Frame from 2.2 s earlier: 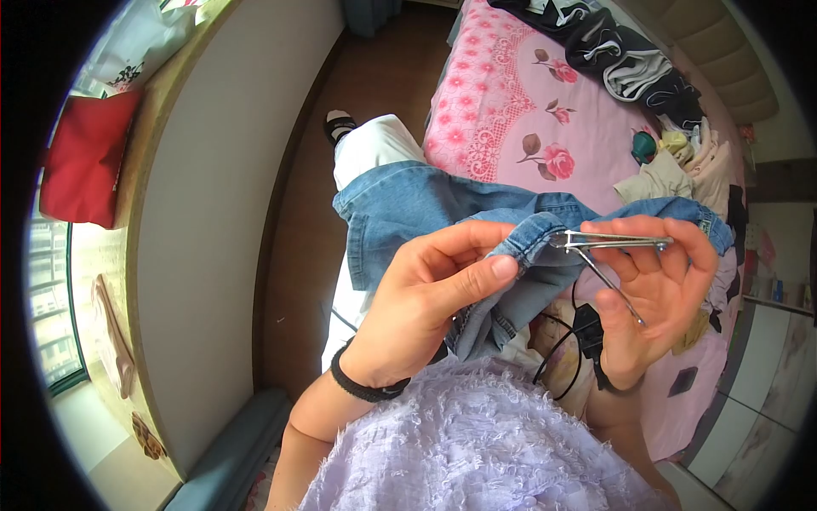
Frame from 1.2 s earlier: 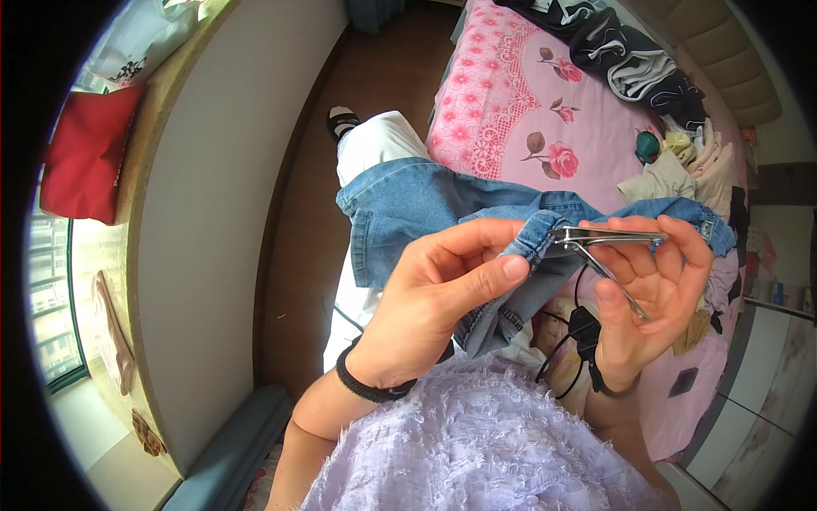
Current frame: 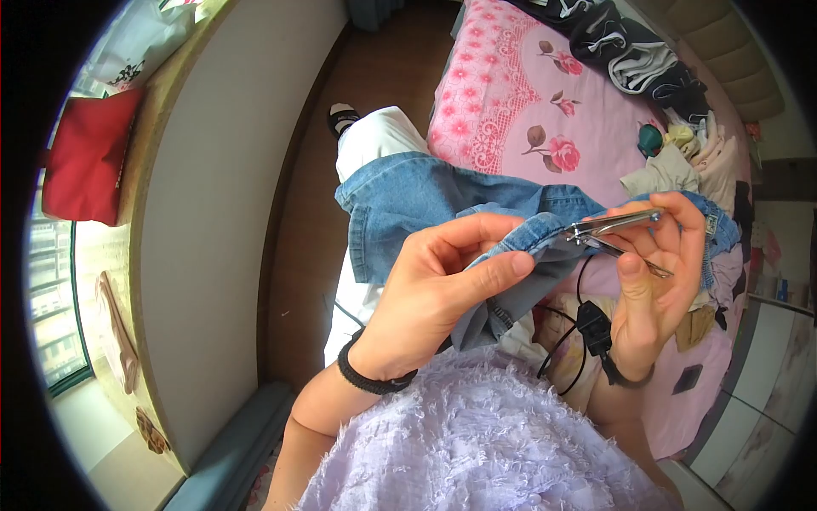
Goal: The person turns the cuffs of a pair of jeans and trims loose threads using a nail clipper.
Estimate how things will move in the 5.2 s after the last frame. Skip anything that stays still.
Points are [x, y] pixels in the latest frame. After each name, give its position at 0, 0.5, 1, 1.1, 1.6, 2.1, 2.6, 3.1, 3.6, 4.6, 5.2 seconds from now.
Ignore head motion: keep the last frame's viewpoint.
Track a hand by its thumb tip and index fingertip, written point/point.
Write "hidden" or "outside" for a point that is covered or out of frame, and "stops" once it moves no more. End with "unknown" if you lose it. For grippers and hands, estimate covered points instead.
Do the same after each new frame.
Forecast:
blue denim jeans: [511, 202] [514, 205] [511, 206] [510, 205] [507, 205] [508, 202] [506, 202] [505, 203] [509, 202] [366, 303] [366, 303]
silver nail clipper: [613, 231] [610, 234] [604, 235] [602, 235] [613, 233] [602, 246] [600, 245] [605, 248] [634, 231] [279, 257] [332, 202]
left hand: [524, 257]/[538, 233] [532, 279]/[536, 255] [528, 281]/[532, 256] [526, 283]/[530, 256] [525, 279]/[530, 261] [510, 251]/[526, 248] [517, 256]/[530, 250] [524, 262]/[534, 257] [506, 241]/[528, 241] [247, 277]/[269, 240] [251, 238]/[261, 231]
right hand: [621, 250]/[661, 190] [611, 261]/[656, 176] [597, 268]/[649, 175] [597, 262]/[647, 175] [615, 240]/[662, 191] [586, 282]/[667, 204] [579, 281]/[661, 205] [607, 261]/[664, 213] [645, 246]/[680, 203] [319, 284]/[263, 227] [357, 249]/[368, 146]

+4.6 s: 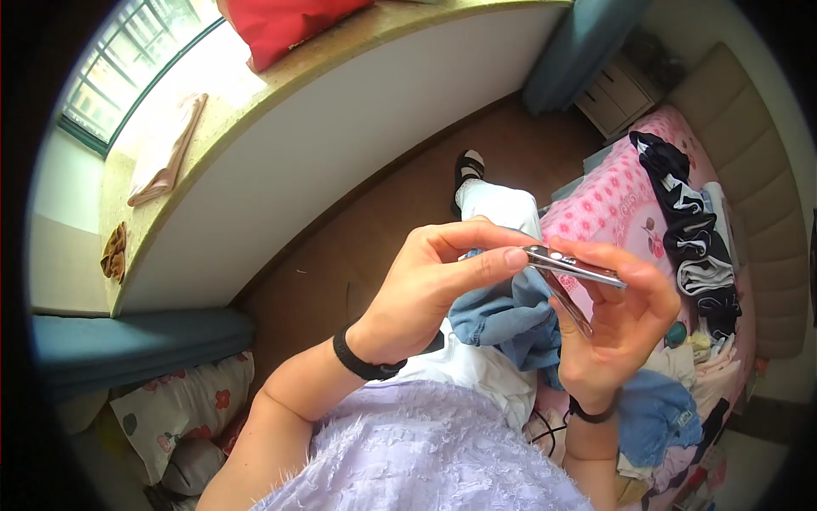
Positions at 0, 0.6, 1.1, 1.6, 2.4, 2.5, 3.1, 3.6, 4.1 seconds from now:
silver nail clipper: [569, 271] [594, 265] [593, 272] [568, 294] [593, 278] [586, 278] [591, 284] [616, 291] [631, 404]
left hand: [518, 258]/[536, 249] [488, 226]/[493, 228] [533, 245]/[533, 248] [541, 261]/[537, 262] [537, 249]/[543, 247] [549, 259]/[552, 254] [519, 240]/[516, 242] [420, 167]/[421, 177] [378, 175]/[349, 160]
right hand: [549, 297]/[623, 267] [570, 294]/[645, 266] [571, 298]/[641, 275] [565, 310]/[592, 306] [568, 300]/[635, 284] [562, 302]/[627, 286] [568, 302]/[623, 294] [597, 314]/[656, 287] [627, 414]/[650, 398]

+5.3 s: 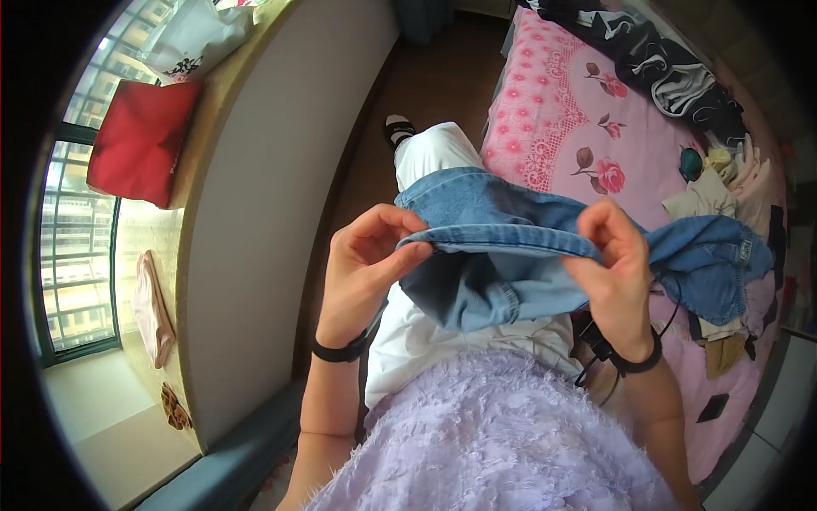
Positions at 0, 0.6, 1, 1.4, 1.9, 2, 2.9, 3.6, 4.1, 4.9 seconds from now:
blue denim jeans: [555, 255] [536, 231] [540, 228] [562, 224] [571, 216] [581, 220] [599, 229] [568, 246] [574, 240] [571, 231]
left hand: [429, 249]/[422, 233] [447, 206]/[453, 211] [423, 179]/[443, 174] [447, 193]/[447, 183] [400, 210]/[408, 203] [384, 210]/[395, 208] [509, 295]/[515, 266] [437, 219]/[438, 208] [426, 203]/[449, 215] [476, 249]/[461, 194]
right hand: [562, 248]/[581, 241] [549, 239]/[533, 237] [554, 243]/[542, 211] [569, 226]/[569, 209] [684, 210]/[695, 184] [721, 204]/[728, 179] [518, 234]/[530, 205] [579, 229]/[580, 215] [620, 210]/[599, 214] [549, 270]/[544, 225]

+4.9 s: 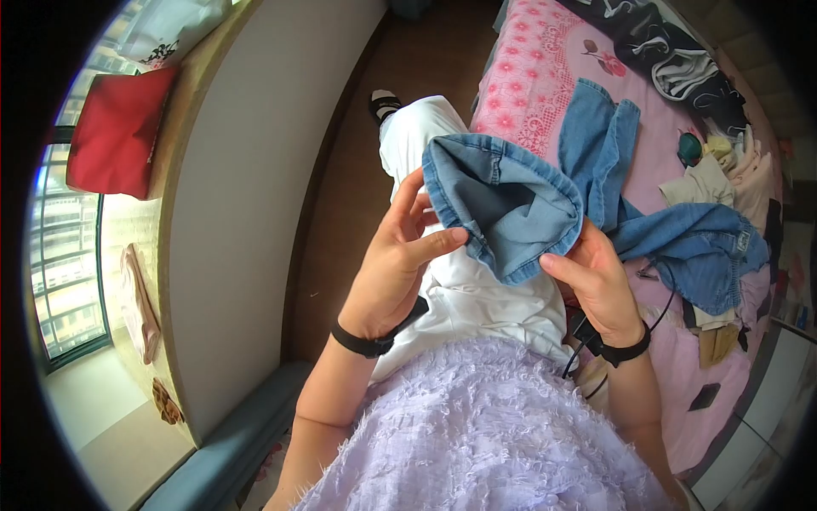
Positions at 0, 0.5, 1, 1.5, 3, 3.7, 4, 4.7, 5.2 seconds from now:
blue denim jeans: [568, 215] [563, 205] [562, 201] [558, 209] [575, 187] [590, 187] stops
left hand: [464, 234]/[447, 171] [449, 229]/[470, 210] [435, 214]/[468, 201] [429, 209]/[456, 196] [504, 214]/[495, 178] [545, 242]/[539, 217] [545, 237]/[537, 215] [533, 238]/[524, 219] [522, 236]/[516, 217]
right hand: [544, 256]/[539, 207] [556, 228]/[536, 195] [580, 202]/[563, 186] [581, 204]/[572, 195] [558, 226]/[564, 210] [582, 230]/[580, 228] [581, 231]/[580, 227] [566, 236]/[569, 230] [578, 220]/[573, 214]

